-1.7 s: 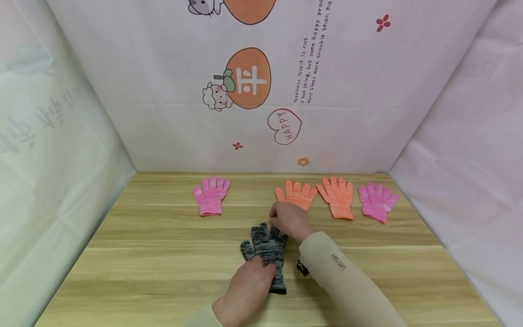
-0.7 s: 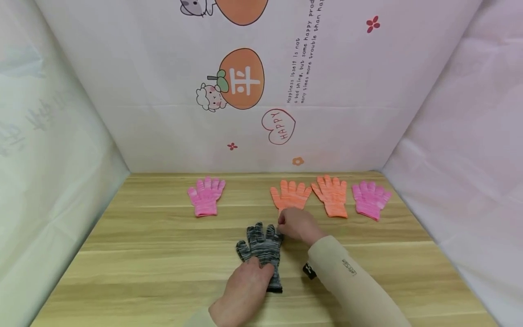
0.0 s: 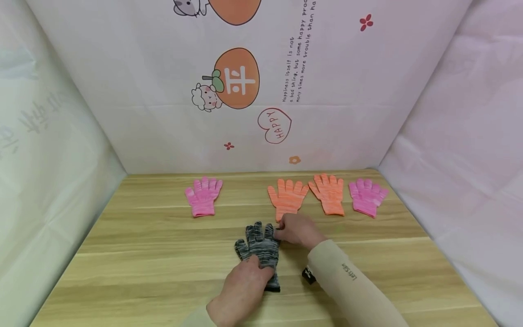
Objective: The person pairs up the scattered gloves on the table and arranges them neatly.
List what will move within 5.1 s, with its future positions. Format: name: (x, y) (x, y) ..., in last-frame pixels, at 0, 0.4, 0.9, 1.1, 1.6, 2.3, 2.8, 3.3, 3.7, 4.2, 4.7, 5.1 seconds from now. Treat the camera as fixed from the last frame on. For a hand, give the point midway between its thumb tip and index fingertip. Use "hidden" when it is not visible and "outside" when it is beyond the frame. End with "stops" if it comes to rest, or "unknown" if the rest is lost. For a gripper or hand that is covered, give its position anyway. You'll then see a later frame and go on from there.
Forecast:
left hand: (272, 277) (272, 278) (272, 278) (272, 278) (271, 278) (263, 279) (244, 239) (245, 240) (244, 239) (243, 242) (246, 250) (245, 247)
right hand: (285, 234) (282, 234) (283, 244) (282, 245) (279, 251) (270, 269) stops

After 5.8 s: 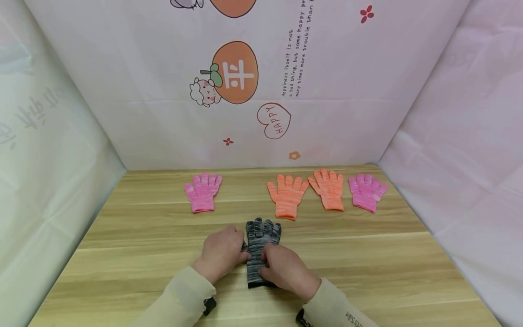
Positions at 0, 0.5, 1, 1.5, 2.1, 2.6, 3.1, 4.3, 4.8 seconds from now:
left hand: (249, 251) (249, 251) (247, 238) (255, 224) (253, 224) (256, 227) (257, 231) (256, 233) (264, 230)

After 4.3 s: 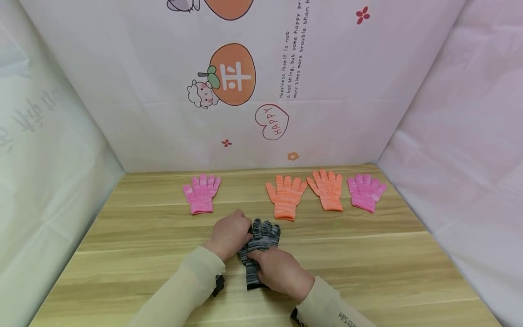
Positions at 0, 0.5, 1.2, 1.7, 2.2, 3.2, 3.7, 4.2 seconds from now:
left hand: (255, 234) (263, 231) (266, 232) (262, 232) (259, 246) (268, 267) stops
right hand: (258, 265) (259, 265) (259, 266) (259, 266) (260, 265) (272, 221) (277, 224) (273, 222)

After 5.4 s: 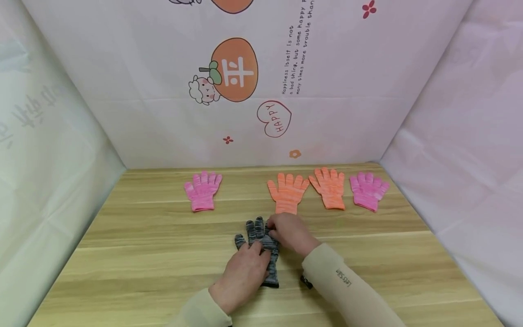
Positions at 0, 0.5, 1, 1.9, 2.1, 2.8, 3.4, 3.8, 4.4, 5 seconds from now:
black and gray knit gloves: (261, 248) (261, 249) (261, 249) (246, 251) (239, 251) (217, 253) (190, 254) (182, 253) (171, 250) (170, 250)
left hand: (272, 263) (271, 266) (269, 263) (256, 267) (250, 267) (229, 270) (202, 271) (193, 270) (181, 266) (178, 264)
right hand: (273, 232) (274, 230) (272, 244) (275, 244) (274, 245) (276, 247) (278, 246) (283, 244) (289, 240) (318, 215)

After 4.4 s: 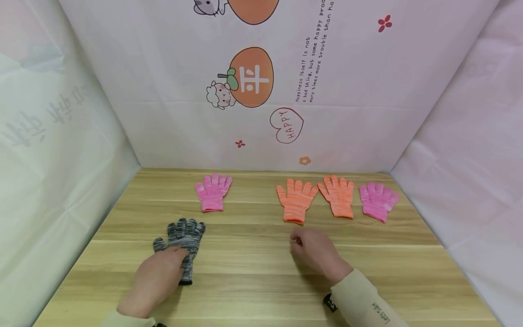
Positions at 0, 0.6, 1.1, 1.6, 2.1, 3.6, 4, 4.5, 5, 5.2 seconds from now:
right hand: (297, 244) (326, 221) (354, 214) (372, 212) (385, 211) (393, 215) (392, 216) (390, 216) (393, 212) (393, 209)

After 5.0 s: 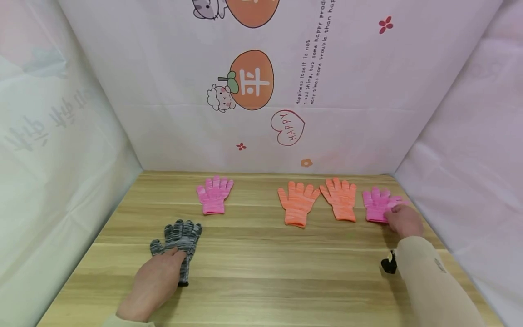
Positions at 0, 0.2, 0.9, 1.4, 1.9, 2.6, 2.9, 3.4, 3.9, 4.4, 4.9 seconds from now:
pink knit glove: (381, 205) (381, 205) (376, 202) (363, 198) (343, 202) (324, 214) (319, 221) (309, 235) (300, 250) (298, 256) (300, 261)
right hand: (396, 215) (396, 212) (388, 209) (376, 205) (359, 212) (341, 224) (336, 230) (326, 246) (318, 258) (317, 265) (319, 274)

